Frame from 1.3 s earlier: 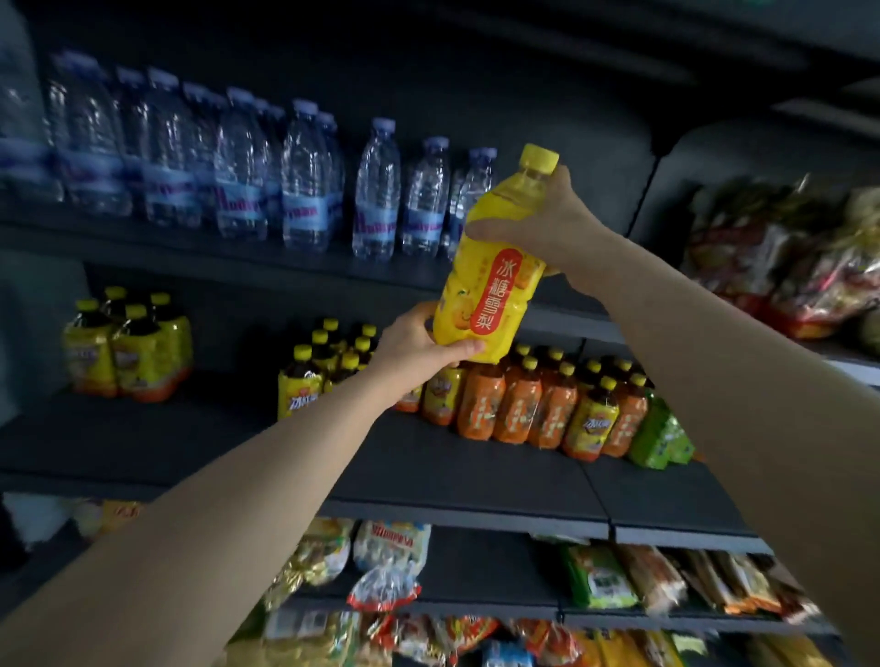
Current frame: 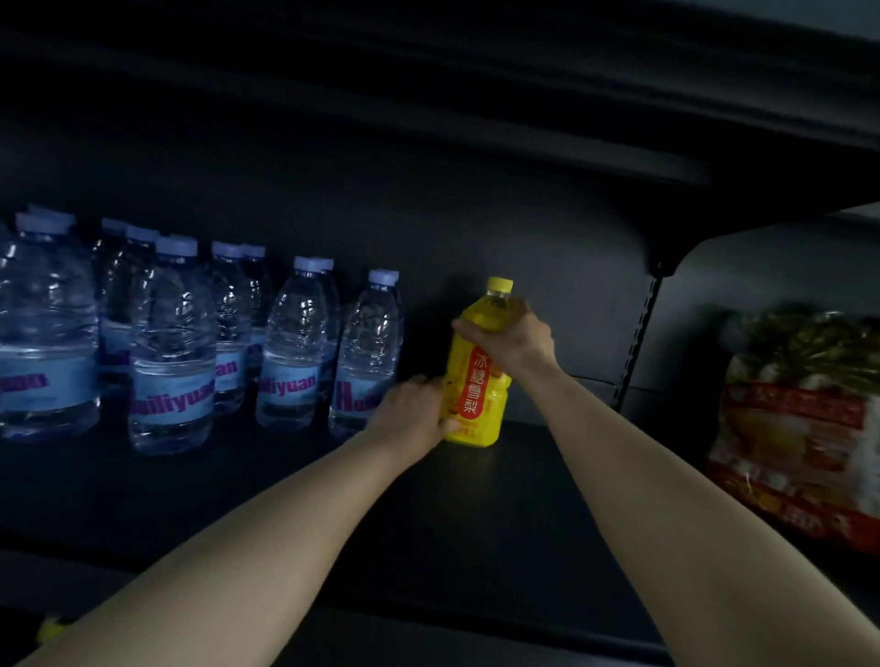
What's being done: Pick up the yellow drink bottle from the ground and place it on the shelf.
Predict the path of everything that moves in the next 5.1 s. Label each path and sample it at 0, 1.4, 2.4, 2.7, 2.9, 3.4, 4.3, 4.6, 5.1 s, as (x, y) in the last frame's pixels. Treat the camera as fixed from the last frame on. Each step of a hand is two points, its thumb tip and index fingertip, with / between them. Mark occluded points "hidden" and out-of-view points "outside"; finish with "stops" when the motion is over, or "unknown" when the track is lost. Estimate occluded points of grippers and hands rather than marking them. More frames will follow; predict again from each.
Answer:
yellow drink bottle with red label: (480, 369) (460, 356) stops
left hand: (461, 422)/(448, 390) (435, 434)/(428, 416) (262, 542)/(265, 477) outside outside outside outside outside outside
right hand: (453, 319)/(503, 304) (449, 328)/(487, 291) (336, 564)/(377, 499) outside outside outside outside outside outside

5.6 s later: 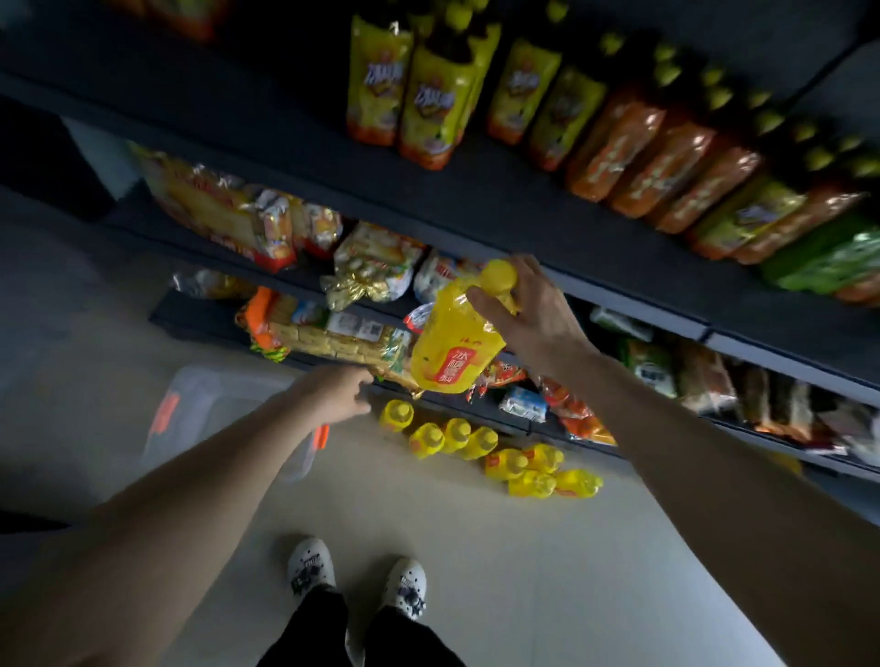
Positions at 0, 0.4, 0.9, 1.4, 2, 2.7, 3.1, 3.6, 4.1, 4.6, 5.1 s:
yellow drink bottle with red label: (461, 333) (639, 91) hidden outside outside outside outside outside outside stops
left hand: (368, 408)/(369, 379) (477, 278)/(520, 191) outside outside outside outside outside outside outside (701, 78)/(715, 33) (437, 336)/(438, 314)
right hand: (469, 288)/(485, 279) outside unknown

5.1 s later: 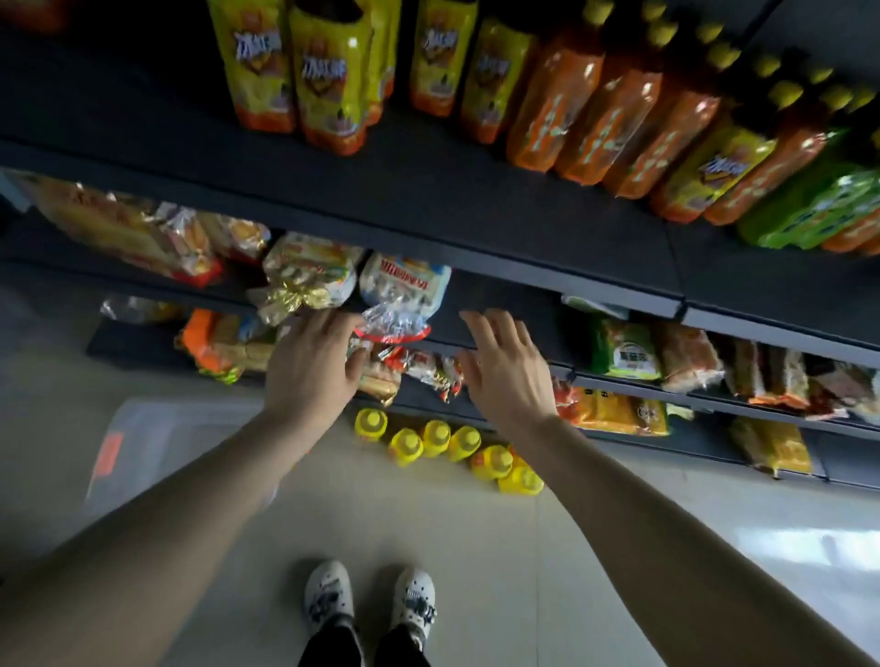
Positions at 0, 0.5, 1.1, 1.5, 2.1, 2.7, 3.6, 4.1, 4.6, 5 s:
yellow drink bottle with red label: (370, 425) (370, 425) (363, 424) (364, 424) (359, 420) (415, 237) hidden outside outside outside
left hand: (357, 352)/(356, 327) (341, 478)/(340, 459) (297, 474)/(283, 441) (296, 486)/(279, 447) (332, 492)/(304, 448) (401, 367)/(389, 306) unknown
right hand: (463, 350)/(469, 316) (387, 432)/(387, 411) (363, 435)/(370, 412) (360, 425)/(374, 413) (360, 409)/(375, 394) (423, 112)/(445, 107) unknown

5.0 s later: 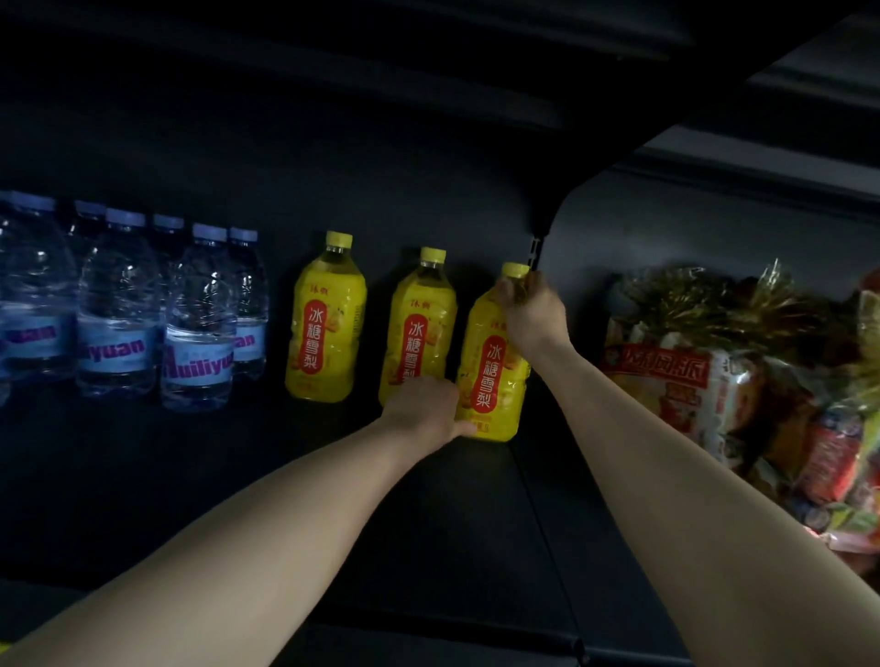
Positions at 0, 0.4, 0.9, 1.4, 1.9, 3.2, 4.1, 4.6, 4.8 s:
left hand: (478, 426)/(448, 405) (480, 416)/(448, 396) (479, 415)/(443, 396) (462, 415)/(447, 390) (440, 412)/(447, 383) (422, 396)/(420, 353) outside outside outside
right hand: (502, 276)/(514, 287) (505, 276)/(526, 282) (505, 276)/(523, 282) (477, 293)/(495, 265) (414, 299)/(446, 278) (478, 345)/(496, 310) outside outside outside

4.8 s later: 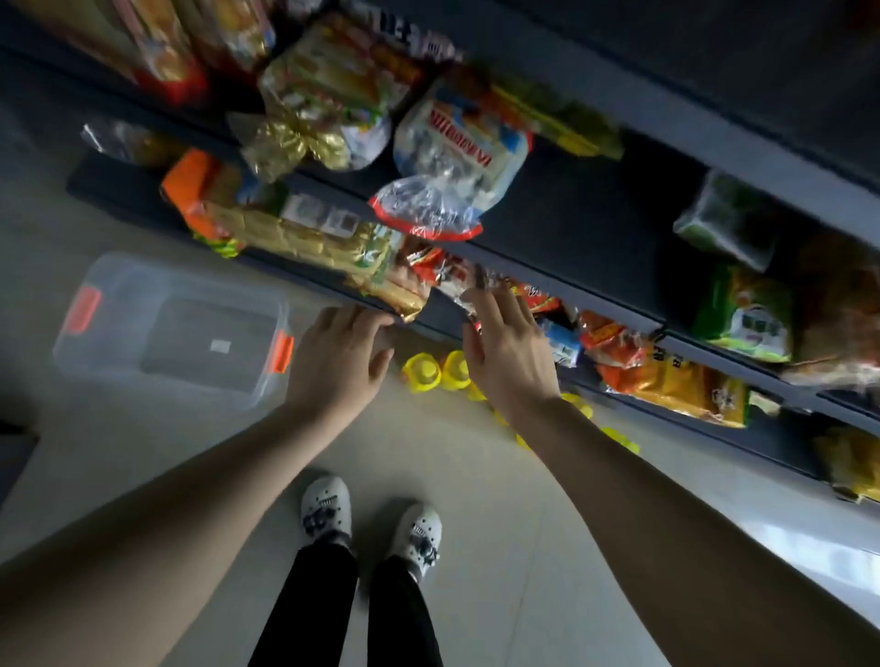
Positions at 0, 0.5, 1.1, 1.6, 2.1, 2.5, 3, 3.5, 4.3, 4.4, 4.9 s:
yellow drink bottle with red label: (421, 371) (421, 371) (421, 370) (422, 360) (511, 176) hidden hidden hidden hidden hidden hidden
left hand: (384, 355)/(383, 325) (380, 412)/(376, 387) (403, 394)/(401, 360) (387, 403)/(386, 352) (438, 341)/(426, 241) unknown
right hand: (476, 324)/(470, 300) (423, 383)/(431, 358) (417, 375)/(432, 365) (425, 353)/(436, 330) outside unknown

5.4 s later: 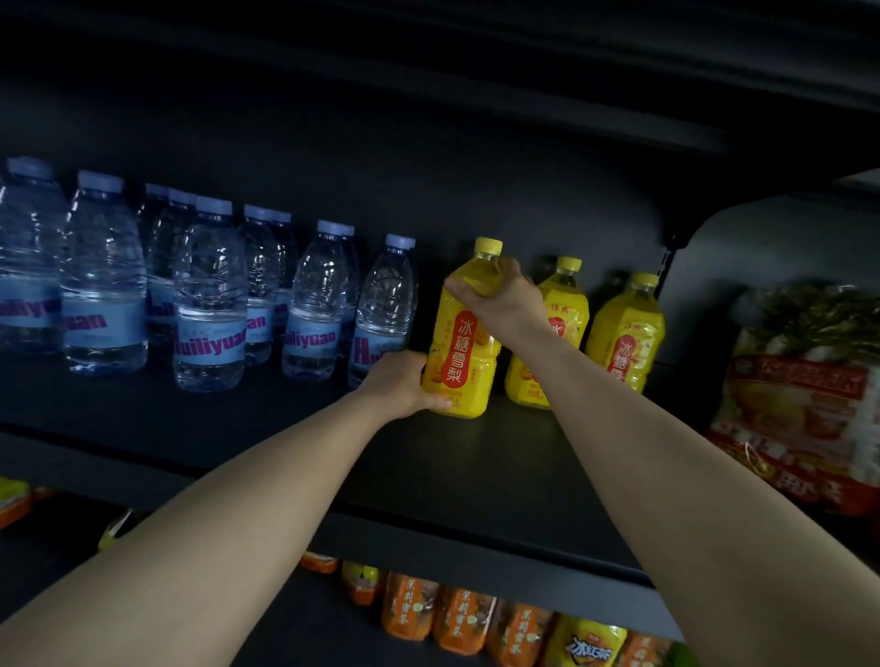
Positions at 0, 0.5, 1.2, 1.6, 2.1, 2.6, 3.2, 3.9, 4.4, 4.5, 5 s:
left hand: (455, 404)/(444, 370) (407, 385)/(406, 352) outside outside outside outside outside outside outside outside outside
right hand: (449, 277)/(499, 257) (476, 296)/(504, 262) outside/(374, 658) outside outside outside outside outside outside outside (389, 660)/(431, 589)

